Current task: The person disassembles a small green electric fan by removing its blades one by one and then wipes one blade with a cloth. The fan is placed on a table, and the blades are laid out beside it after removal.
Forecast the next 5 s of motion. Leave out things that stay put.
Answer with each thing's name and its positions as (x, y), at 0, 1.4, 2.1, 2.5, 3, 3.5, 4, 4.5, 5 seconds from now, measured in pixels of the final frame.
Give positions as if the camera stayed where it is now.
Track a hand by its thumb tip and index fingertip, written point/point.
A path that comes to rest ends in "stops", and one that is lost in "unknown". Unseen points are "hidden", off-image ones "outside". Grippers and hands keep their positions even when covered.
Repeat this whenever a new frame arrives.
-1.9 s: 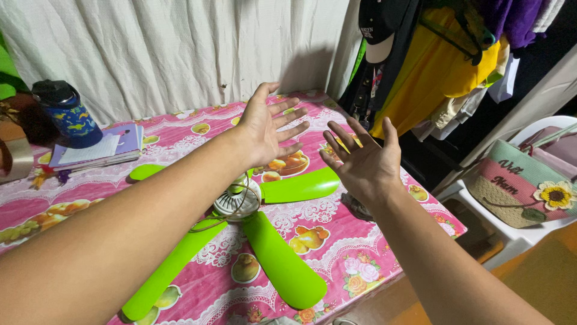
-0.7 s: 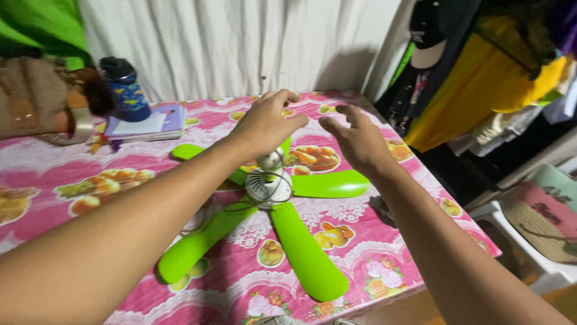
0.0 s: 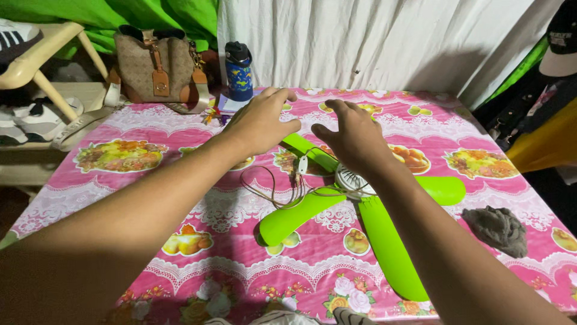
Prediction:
small green and white electric fan: (355, 181) (361, 168) (357, 171) (337, 178) (329, 173) stops
green plastic fan blade: (393, 248) (393, 248) (392, 241) (384, 243) (393, 231) stops
green plastic fan blade: (436, 190) (436, 190) (451, 171) (422, 171) (396, 158) stops
left hand: (299, 125)/(292, 98) (358, 155)/(342, 139) (353, 155)/(339, 144) (336, 158)/(311, 147) (327, 155)/(304, 145) (302, 188)/(303, 193) (256, 182)/(256, 169) (168, 147)/(178, 147) (154, 166)/(169, 170)
right hand: (315, 130)/(330, 104) (412, 147)/(406, 141) (383, 167)/(377, 161) (348, 187)/(343, 181) (344, 188)/(338, 198) (342, 167)/(334, 177) (334, 242)/(333, 239) (396, 169)/(403, 167) (379, 147)/(385, 140)

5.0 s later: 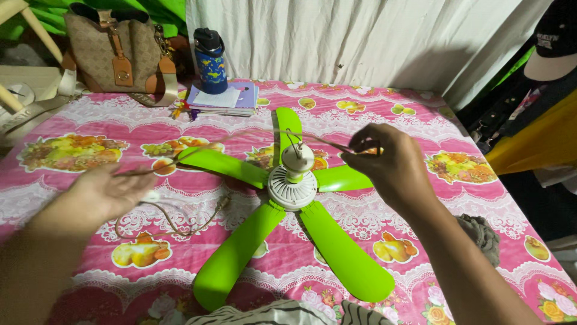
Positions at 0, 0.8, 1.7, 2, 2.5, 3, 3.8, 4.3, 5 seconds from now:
small green and white electric fan: (292, 186) (292, 186) (291, 190) (290, 187) (290, 187) (290, 184) (314, 136) (352, 116) (366, 104)
green plastic fan blade: (345, 254) (345, 254) (345, 254) (345, 254) (345, 254) (345, 254) (439, 181) (486, 159) (464, 160)
green plastic fan blade: (343, 179) (343, 179) (343, 179) (343, 179) (343, 179) (343, 179) (418, 102) (490, 83) (507, 106)
left hand: (114, 166)/(132, 170) (250, 121)/(250, 137) (165, 147)/(169, 143) (197, 187)/(202, 178) (226, 269)/(214, 237) (273, 215)/(258, 185) (298, 97)/(286, 98) (340, 60)/(327, 80) (359, 98)/(352, 99)
right hand: (348, 157)/(355, 150) (297, 131)/(290, 110) (300, 178)/(304, 144) (326, 191)/(326, 172) (356, 281)/(365, 260) (358, 262)/(356, 254) (446, 172)/(427, 172) (382, 109)/(355, 120) (381, 108)/(358, 116)

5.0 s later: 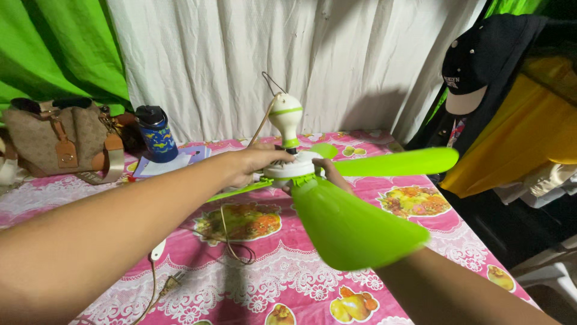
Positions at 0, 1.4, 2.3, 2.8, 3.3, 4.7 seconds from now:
small green and white electric fan: (292, 165) (289, 158) (285, 168) (281, 202) (273, 203) (266, 250)
green plastic fan blade: (354, 226) (323, 261) (353, 260) (349, 283) (346, 287) (334, 319)
green plastic fan blade: (396, 163) (392, 165) (389, 131) (372, 172) (362, 183) (326, 226)
left hand: (294, 157)/(291, 156) (293, 179)/(280, 142) (287, 196)/(270, 157) (280, 206)/(264, 214) (278, 207)/(247, 194) (244, 290)/(240, 242)
right hand: (318, 163)/(300, 172) (311, 154)/(294, 166) (299, 167)/(292, 175) (299, 190)/(293, 199) (299, 190)/(288, 211) (304, 288)/(307, 282)

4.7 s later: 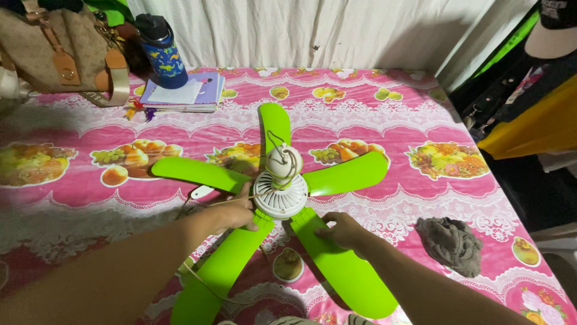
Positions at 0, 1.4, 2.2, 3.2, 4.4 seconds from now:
small green and white electric fan: (280, 193) (294, 187) (294, 187) (280, 180) (280, 182)
green plastic fan blade: (343, 265) (353, 253) (353, 253) (332, 249) (334, 251)
green plastic fan blade: (347, 175) (353, 174) (353, 174) (353, 174) (347, 163)
left hand: (256, 229)/(253, 182) (222, 322)/(223, 319) (145, 201)/(151, 192) (277, 205)/(254, 176) (292, 201)/(270, 160)
right hand: (316, 233)/(319, 227) (254, 256)/(245, 259) (261, 255)/(251, 261) (339, 234)/(339, 232) (334, 231)/(329, 232)

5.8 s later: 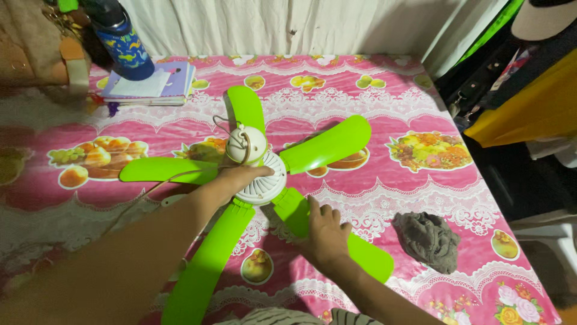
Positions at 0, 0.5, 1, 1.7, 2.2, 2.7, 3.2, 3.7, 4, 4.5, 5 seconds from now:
small green and white electric fan: (258, 176) (273, 144) (271, 132) (277, 136) (275, 135) (282, 149) (261, 152) (212, 165) (186, 175) (205, 176) (217, 180)
green plastic fan blade: (338, 239) (370, 240) (370, 237) (372, 247) (366, 245) (394, 238) (351, 258) (320, 273) (332, 271) (385, 212) (367, 211)
green plastic fan blade: (326, 145) (375, 107) (382, 86) (387, 100) (373, 84) (395, 115) (362, 107) (307, 117) (281, 134) (309, 147) (314, 148)
left hand: (271, 173)/(261, 157) (290, 135)/(287, 144) (287, 117)/(268, 112) (295, 125)/(282, 101) (291, 122)/(277, 107) (297, 140)/(290, 113) (278, 141)/(266, 117) (227, 152)/(217, 127) (202, 165)/(200, 149) (221, 169)/(210, 133) (235, 175)/(225, 153)
right hand: (296, 245)/(312, 200) (311, 168)/(312, 175) (312, 154)/(308, 164) (317, 161)/(320, 175) (328, 162)/(322, 164) (333, 174)/(331, 177) (371, 194)/(361, 192) (327, 272)/(324, 259) (345, 266)/(339, 241) (400, 205)/(395, 194) (381, 205)/(374, 197)

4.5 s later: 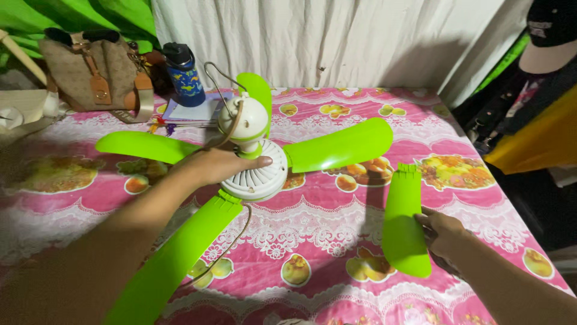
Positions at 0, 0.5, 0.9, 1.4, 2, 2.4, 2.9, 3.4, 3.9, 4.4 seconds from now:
small green and white electric fan: (253, 170) (260, 175) (258, 178) (249, 182) (211, 213) (214, 208) (242, 184) (234, 174) (237, 157) (234, 154)
green plastic fan blade: (405, 221) (386, 223) (383, 224) stops
green plastic fan blade: (340, 147) (341, 151) (338, 153) (338, 171) (299, 256) (300, 271) (325, 267) (326, 255) (332, 246) (335, 242)
left hand: (267, 164)/(255, 139) (277, 171)/(266, 155) (274, 175)/(262, 157) (263, 181)/(259, 159) (205, 223)/(240, 193) (212, 209)/(230, 177) (232, 196)/(235, 203) (224, 166)/(239, 170) (223, 148)/(239, 154) (220, 143)/(236, 152)
right hand: (418, 214)/(414, 205) (399, 218)/(393, 210) (394, 215)/(391, 216) (376, 165)/(372, 156) (235, 211)/(247, 212) (229, 202)/(227, 204) (254, 183)/(259, 202) (268, 191)/(268, 197) (283, 183)/(280, 192) (282, 178)/(281, 189)

